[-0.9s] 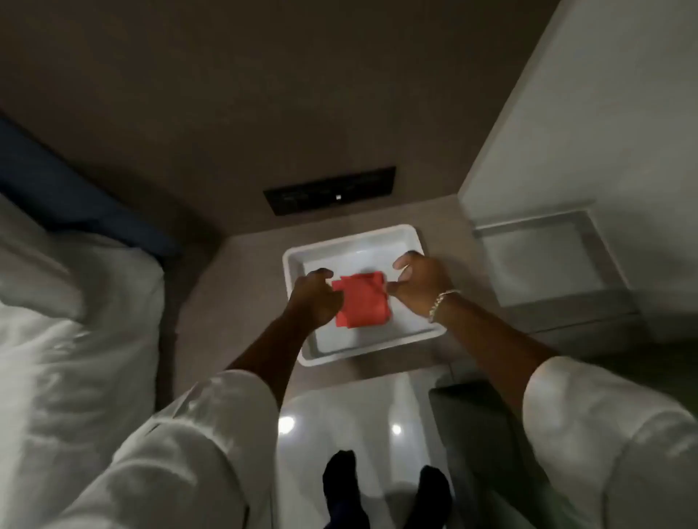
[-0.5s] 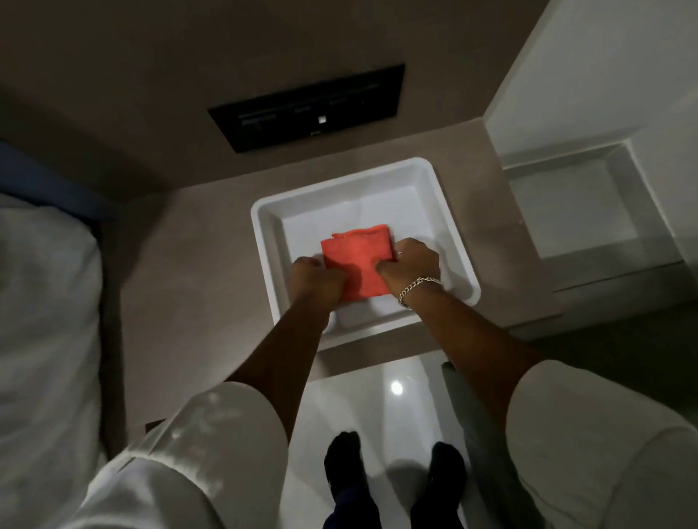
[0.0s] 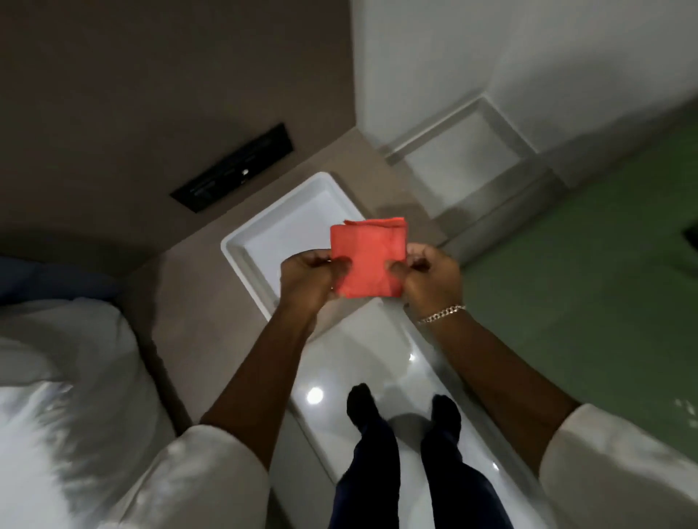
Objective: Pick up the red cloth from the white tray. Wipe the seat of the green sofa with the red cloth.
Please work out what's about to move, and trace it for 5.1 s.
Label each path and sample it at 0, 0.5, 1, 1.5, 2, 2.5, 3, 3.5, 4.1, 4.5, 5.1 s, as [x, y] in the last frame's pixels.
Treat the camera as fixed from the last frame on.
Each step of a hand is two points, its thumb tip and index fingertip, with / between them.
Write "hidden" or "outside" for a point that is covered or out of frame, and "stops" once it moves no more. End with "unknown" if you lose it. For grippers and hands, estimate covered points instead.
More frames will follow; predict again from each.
red cloth: [369, 259] outside [676, 443] outside outside outside outside outside outside outside outside
left hand: [348, 268]/[345, 260] [697, 440]/[680, 422] [648, 397]/[650, 381] [625, 377]/[644, 340] [615, 369]/[635, 333] [617, 369]/[636, 334] [697, 460]/outside outside outside outside outside
right hand: [391, 267]/[395, 257] outside outside [684, 440]/outside outside outside outside outside outside outside outside

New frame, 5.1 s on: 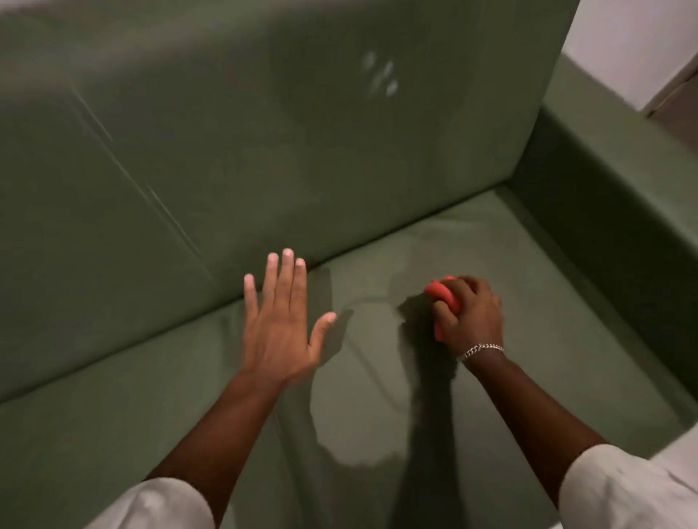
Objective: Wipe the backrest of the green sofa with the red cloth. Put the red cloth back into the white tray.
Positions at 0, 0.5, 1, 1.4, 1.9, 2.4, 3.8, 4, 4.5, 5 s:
red cloth: [445, 303] [373, 56] [399, 63] [378, 41] [267, 155] [7, 242] outside outside outside hidden
left hand: [328, 312]/[294, 264] [249, 118]/[234, 29] [252, 122]/[235, 35] [252, 120]/[233, 31] [173, 145]/[151, 48] outside outside outside outside unknown
right hand: [436, 302]/[439, 285] [346, 35]/[382, 12] [373, 43]/[415, 30] [342, 25]/[380, 0] [259, 139]/[283, 117] outside/[30, 186] outside outside outside unknown

